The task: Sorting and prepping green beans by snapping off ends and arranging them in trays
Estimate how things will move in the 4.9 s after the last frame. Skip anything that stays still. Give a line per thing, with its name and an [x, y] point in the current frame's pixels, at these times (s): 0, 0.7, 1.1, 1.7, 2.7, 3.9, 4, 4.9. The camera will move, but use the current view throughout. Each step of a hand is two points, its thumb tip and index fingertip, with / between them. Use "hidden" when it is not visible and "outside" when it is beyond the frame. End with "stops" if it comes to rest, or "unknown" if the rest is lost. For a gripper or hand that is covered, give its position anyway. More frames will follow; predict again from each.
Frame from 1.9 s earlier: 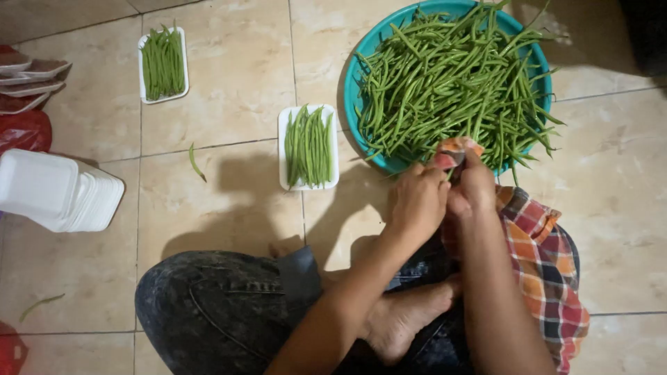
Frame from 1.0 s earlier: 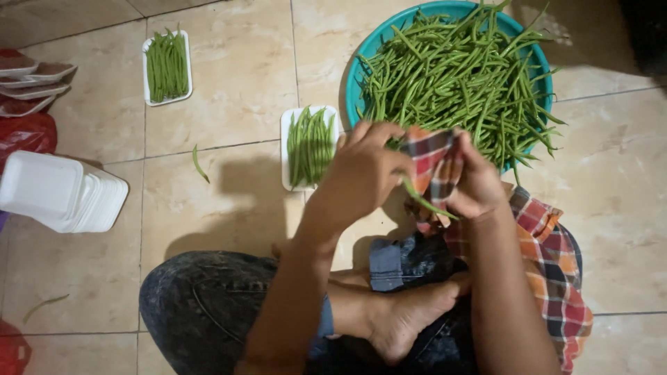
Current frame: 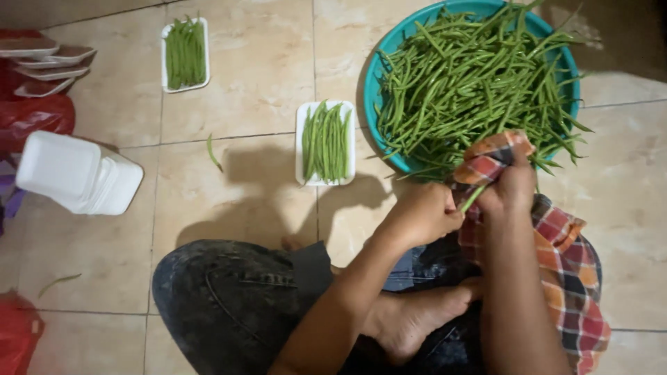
plaid cloth: [544, 240] [491, 214] [491, 216] [489, 216] [488, 216] [534, 241] [534, 241] [542, 243]
green bean: [474, 196] [327, 144] [313, 145] [311, 145] [313, 145] hidden hidden hidden
green bean: hidden hidden hidden hidden hidden [450, 142] [446, 147] [476, 196]
left hand: [465, 215]/[450, 225] [331, 171]/[338, 182] [305, 159]/[298, 164] [297, 164]/[299, 165] [300, 163]/[304, 163] [429, 148]/[426, 147] [440, 152]/[438, 152] [447, 220]/[445, 220]
right hand: [517, 136]/[501, 143] [555, 143]/[533, 131] [555, 140]/[537, 136] [553, 138]/[535, 136] [551, 139]/[534, 137] [496, 124]/[463, 130] [465, 136]/[436, 136] [524, 137]/[509, 142]

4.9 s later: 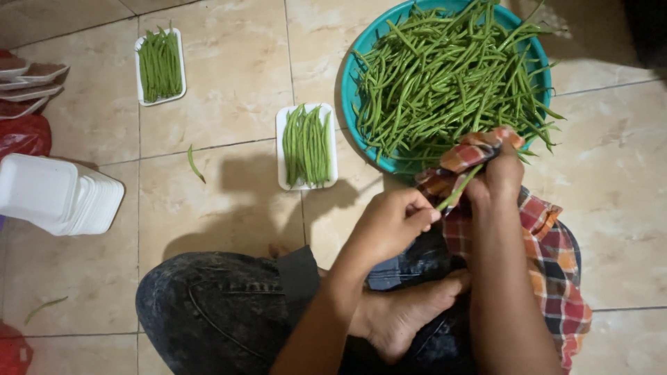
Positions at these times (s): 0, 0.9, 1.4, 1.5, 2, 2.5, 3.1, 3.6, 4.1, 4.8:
plaid cloth: [529, 231] [527, 231] [532, 231] [529, 229] [527, 229] [514, 225] [513, 222] [518, 228] [520, 229] [523, 232]
green bean: [461, 189] [442, 170] [442, 150] [440, 143] [433, 180] [407, 132] [324, 130] [329, 147] hidden hidden
green bean: hidden hidden hidden hidden hidden hidden hidden hidden [399, 110] [441, 166]
left hand: [432, 214]/[431, 215] [418, 193]/[420, 201] [421, 177]/[424, 181] [423, 173]/[423, 179] [417, 136]/[415, 137] [398, 111]/[401, 110] [326, 115]/[323, 116] [340, 122]/[328, 122] [399, 128]/[392, 128] [439, 170]/[433, 174]
right hand: [506, 127]/[491, 133] [478, 127]/[463, 132] [491, 106]/[470, 131] [483, 113]/[458, 129] [442, 135]/[433, 147] [418, 148]/[411, 163] [428, 146]/[422, 159] [465, 138]/[454, 140] [470, 128]/[446, 127] [454, 135]/[445, 139]

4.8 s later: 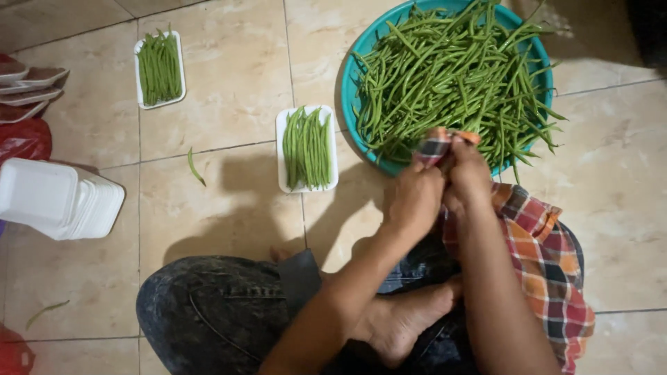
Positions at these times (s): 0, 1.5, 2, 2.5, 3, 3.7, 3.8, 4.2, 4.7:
plaid cloth: [526, 234] [530, 232] [524, 233] [524, 228] [527, 233] [518, 222] [521, 221] [525, 219] [527, 224]
green bean: [443, 169] [436, 169] [411, 127] [386, 152] [433, 166] [325, 127] [311, 130] [309, 147] hidden
left hand: [441, 173]/[435, 177] [433, 133]/[435, 128] [395, 106]/[401, 102] [396, 122]/[396, 114] [427, 166]/[433, 159] [325, 116]/[323, 112] [309, 116]/[306, 111] [306, 135]/[307, 134] [406, 139]/[398, 133]
right hand: [456, 137]/[448, 141] [439, 140]/[430, 149] [422, 152]/[414, 167] [469, 122]/[440, 127] [440, 143]/[430, 150] [465, 132]/[455, 138] [467, 133]/[458, 140] [474, 134]/[465, 136] [475, 132]/[460, 136]

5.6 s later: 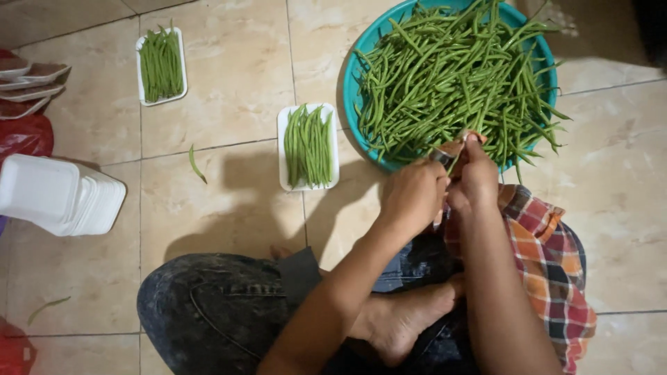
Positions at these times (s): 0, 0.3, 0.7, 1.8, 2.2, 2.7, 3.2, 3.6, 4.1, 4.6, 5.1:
plaid cloth: [527, 234] [533, 233] [533, 236] [530, 232] [529, 230] [531, 231] [534, 221] [479, 211] [477, 211] [531, 226] [529, 233]
green bean: [454, 162] [460, 193] [467, 191] [452, 123] [440, 153] [451, 190] [449, 196] [324, 123] [305, 147] hidden hidden
left hand: [445, 179]/[440, 185] [438, 208]/[431, 219] [421, 165]/[429, 157] [438, 151]/[436, 142] [445, 160]/[433, 163] [448, 203]/[434, 208] [427, 217]/[410, 228] [316, 145]/[322, 150] [298, 167]/[302, 181] [366, 141]/[375, 141] [406, 126]/[405, 122]
right hand: [474, 137]/[461, 141] [509, 134]/[497, 139] [458, 119]/[443, 141] [464, 129]/[458, 138] [450, 136]/[440, 144] [493, 127]/[481, 133] [512, 127]/[508, 134] [529, 132]/[509, 127] [527, 130]/[509, 125] [512, 135]/[505, 138] [485, 134]/[471, 134]

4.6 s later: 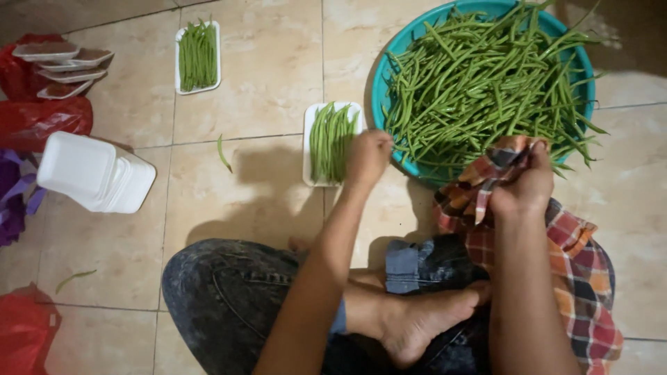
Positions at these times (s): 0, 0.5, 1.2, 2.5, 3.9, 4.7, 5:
plaid cloth: [552, 237] [550, 244] [548, 249] [547, 245] [551, 248] [493, 214] [493, 213]
green bean: hidden [433, 114] [482, 174] [463, 161] [479, 169] [324, 128] [330, 141]
left hand: [387, 141]/[396, 141] [429, 128]/[428, 124] [463, 189]/[464, 191] [456, 169]/[453, 170] [464, 185]/[451, 200] [313, 158]/[323, 154] [331, 166]/[335, 171]
right hand: [539, 143]/[531, 146] [511, 141]/[496, 139] [516, 145]/[502, 146] [478, 140]/[470, 144] [508, 141]/[491, 141] [546, 145]/[530, 131] [547, 143]/[531, 130]

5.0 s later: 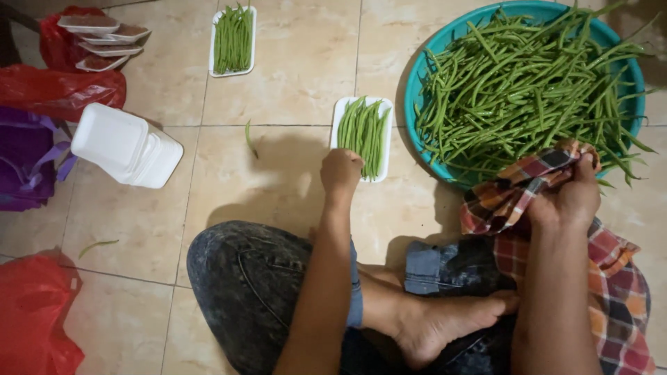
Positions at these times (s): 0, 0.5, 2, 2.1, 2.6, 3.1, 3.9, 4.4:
plaid cloth: [521, 224] [517, 227] [579, 267] [582, 264] [598, 266] [588, 265] [585, 269] [591, 266]
green bean: hidden hidden [511, 211] [507, 213] [487, 193] [512, 170] [515, 176] [518, 209]
left hand: [359, 160]/[362, 166] [416, 137]/[409, 143] [500, 227]/[493, 231] [491, 233]/[482, 237] [507, 172]/[477, 167] [509, 188]/[497, 191] [513, 194]/[499, 199] [504, 230]/[487, 237]
right hand: [588, 158]/[571, 142] [571, 156]/[546, 136] [558, 156]/[547, 161] [558, 160]/[556, 163] [532, 147]/[505, 165] [532, 148]/[524, 150] [538, 152]/[526, 155] [564, 147]/[549, 157]

